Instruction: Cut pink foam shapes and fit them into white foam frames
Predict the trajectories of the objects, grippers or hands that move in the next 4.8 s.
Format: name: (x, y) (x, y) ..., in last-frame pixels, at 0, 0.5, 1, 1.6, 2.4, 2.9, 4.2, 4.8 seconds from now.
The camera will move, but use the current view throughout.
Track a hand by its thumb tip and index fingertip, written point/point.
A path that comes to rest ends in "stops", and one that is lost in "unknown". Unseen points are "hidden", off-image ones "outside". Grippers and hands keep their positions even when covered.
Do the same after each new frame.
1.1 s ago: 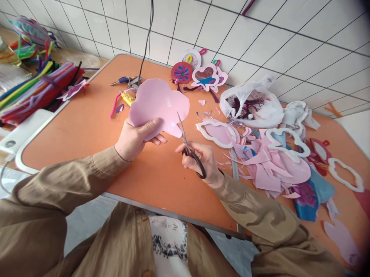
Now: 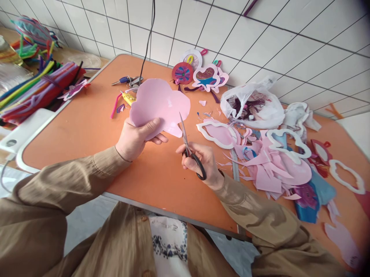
pink cloud-shaped foam cutout: (160, 106) (161, 108) (160, 108) (161, 107) (155, 104) (157, 108) (175, 133) (182, 154)
black-handled scissors: (189, 150) (189, 151) (189, 151) (189, 151) (190, 148) (191, 142) (189, 161) (193, 176)
left hand: (166, 120)/(159, 118) (166, 121)/(160, 118) (166, 121)/(160, 118) (166, 121)/(161, 119) (162, 117)/(157, 116) (164, 119)/(159, 123) (177, 143)/(172, 144) (185, 164)/(180, 160)
right hand: (181, 160)/(178, 155) (180, 159)/(178, 155) (178, 159)/(178, 156) (177, 160)/(179, 157) (181, 154)/(180, 152) (179, 147)/(189, 141) (190, 171)/(183, 158) (184, 147)/(195, 150)

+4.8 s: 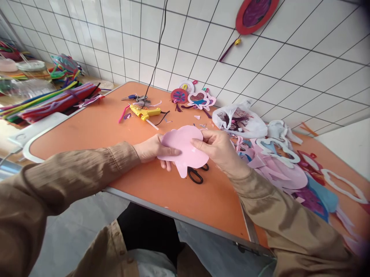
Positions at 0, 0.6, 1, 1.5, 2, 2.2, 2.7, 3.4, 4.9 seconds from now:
pink cloud-shaped foam cutout: (184, 148) (181, 151) (182, 149) (182, 148) (182, 141) (181, 138) (179, 135) (165, 120) (166, 124)
black-handled scissors: (194, 172) (194, 172) (194, 172) (194, 172) (194, 172) (194, 172) (194, 172) (185, 163) (196, 128)
left hand: (187, 154)/(181, 157) (179, 136)/(179, 150) (165, 113)/(179, 140) (185, 148)/(182, 153) (185, 143)/(179, 152) (183, 140)/(178, 148) (182, 138)/(177, 147) (171, 128)/(167, 130) (172, 125)/(166, 136)
right hand: (186, 140)/(195, 146) (184, 143)/(194, 148) (186, 142)/(194, 148) (185, 139)/(199, 148) (222, 120)/(197, 146) (223, 119)/(197, 147) (186, 138)/(198, 149) (193, 173)/(187, 168) (196, 133)/(187, 143)

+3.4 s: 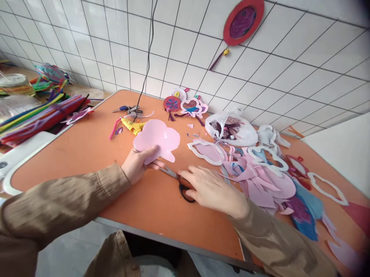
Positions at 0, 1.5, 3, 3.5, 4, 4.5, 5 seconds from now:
pink cloud-shaped foam cutout: (157, 139) (158, 142) (158, 144) (157, 144) (157, 145) (161, 145) (162, 147)
black-handled scissors: (180, 180) (188, 148) (185, 149) (184, 149) (185, 149) (188, 148) (189, 145)
left hand: (164, 147)/(160, 148) (164, 145)/(159, 154) (163, 148)/(160, 157) (164, 147)/(159, 157) (163, 147)/(160, 157) (167, 149)/(160, 164) (166, 151)/(158, 166)
right hand: (188, 190)/(182, 183) (188, 156)/(181, 162) (182, 157)/(180, 164) (180, 158)/(180, 164) (181, 157)/(180, 164) (190, 158)/(184, 165) (186, 156)/(184, 161)

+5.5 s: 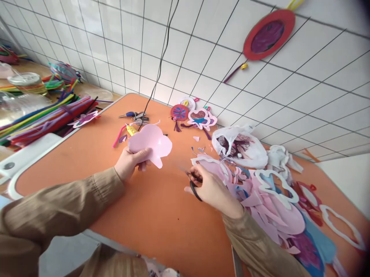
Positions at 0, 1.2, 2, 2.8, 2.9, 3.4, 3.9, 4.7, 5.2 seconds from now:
pink cloud-shaped foam cutout: (151, 144) (164, 158) (162, 152) (166, 156) (166, 156) (166, 156) (167, 155) (176, 168) (185, 159)
black-handled scissors: (191, 178) (177, 215) (192, 213) (185, 212) stops
white cloud-shaped foam frame: (276, 186) (276, 186) (276, 186) (276, 186) (277, 185) (270, 184) (238, 197) (186, 178) (192, 169)
left hand: (154, 150)/(148, 158) (166, 166)/(156, 170) (164, 162)/(156, 166) (168, 165)/(160, 169) (169, 166)/(160, 170) (170, 167)/(160, 170) (172, 166)/(162, 169) (179, 175)/(171, 185) (168, 163)/(170, 177)
right hand: (182, 186)/(189, 175) (169, 204)/(174, 190) (185, 195)/(179, 182) unknown

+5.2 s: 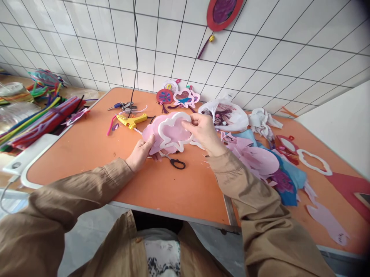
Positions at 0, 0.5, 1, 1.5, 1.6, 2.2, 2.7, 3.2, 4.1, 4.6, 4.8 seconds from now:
pink cloud-shaped foam cutout: (173, 131) (176, 132) (174, 141) (173, 139) (173, 139) (175, 137) (184, 129) (186, 128) (185, 129) (184, 128) (183, 126)
pink cloud-shaped foam cutout: (153, 133) (148, 127) (152, 125) (151, 126) (151, 126) (153, 132) (155, 133) (128, 110) (125, 124) (122, 134) (122, 134)
white cloud-shaped foam frame: (176, 131) (179, 132) (176, 140) (173, 139) (173, 139) (175, 136) (185, 127) (187, 126) (188, 128) (187, 126) (185, 124)
left hand: (156, 133)/(163, 150) (156, 130)/(156, 141) (159, 134)/(159, 141) (158, 134)/(158, 141) (158, 133)/(158, 141) (162, 137)/(163, 147) (166, 145)/(165, 146) (120, 118)/(122, 114) unknown
right hand: (180, 122)/(188, 126) (180, 123)/(186, 126) (176, 130)/(177, 131) (173, 127)/(174, 128) (174, 127)/(174, 127) (177, 123)/(176, 121) (188, 115)/(192, 115) (189, 114)/(192, 113) (187, 116)/(190, 116) (186, 116)/(189, 115) (189, 116)/(189, 114)

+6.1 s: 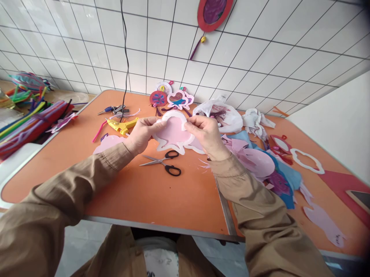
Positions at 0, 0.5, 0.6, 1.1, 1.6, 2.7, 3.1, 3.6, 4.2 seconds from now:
pink cloud-shaped foam cutout: (173, 130) (171, 130) (171, 130) (177, 122) (179, 119) (177, 120) (176, 124) (171, 114) (170, 115)
white cloud-shaped foam frame: (173, 129) (171, 129) (171, 129) (177, 122) (179, 119) (177, 120) (176, 124) (171, 114) (170, 115)
left hand: (171, 122)/(166, 129) (167, 120)/(161, 127) (165, 116)/(161, 125) (162, 111)/(171, 124) (171, 118)/(168, 133) (175, 132)/(172, 134) (171, 126)/(168, 129) (167, 120)/(164, 127) (169, 124)/(168, 129)
right hand: (182, 123)/(183, 125) (179, 127)/(181, 126) (180, 126)/(182, 126) (188, 119)/(191, 122) (190, 116)/(192, 120) (193, 112)/(194, 122) (186, 116)/(193, 128) (175, 131)/(180, 133) (178, 127)/(183, 131)

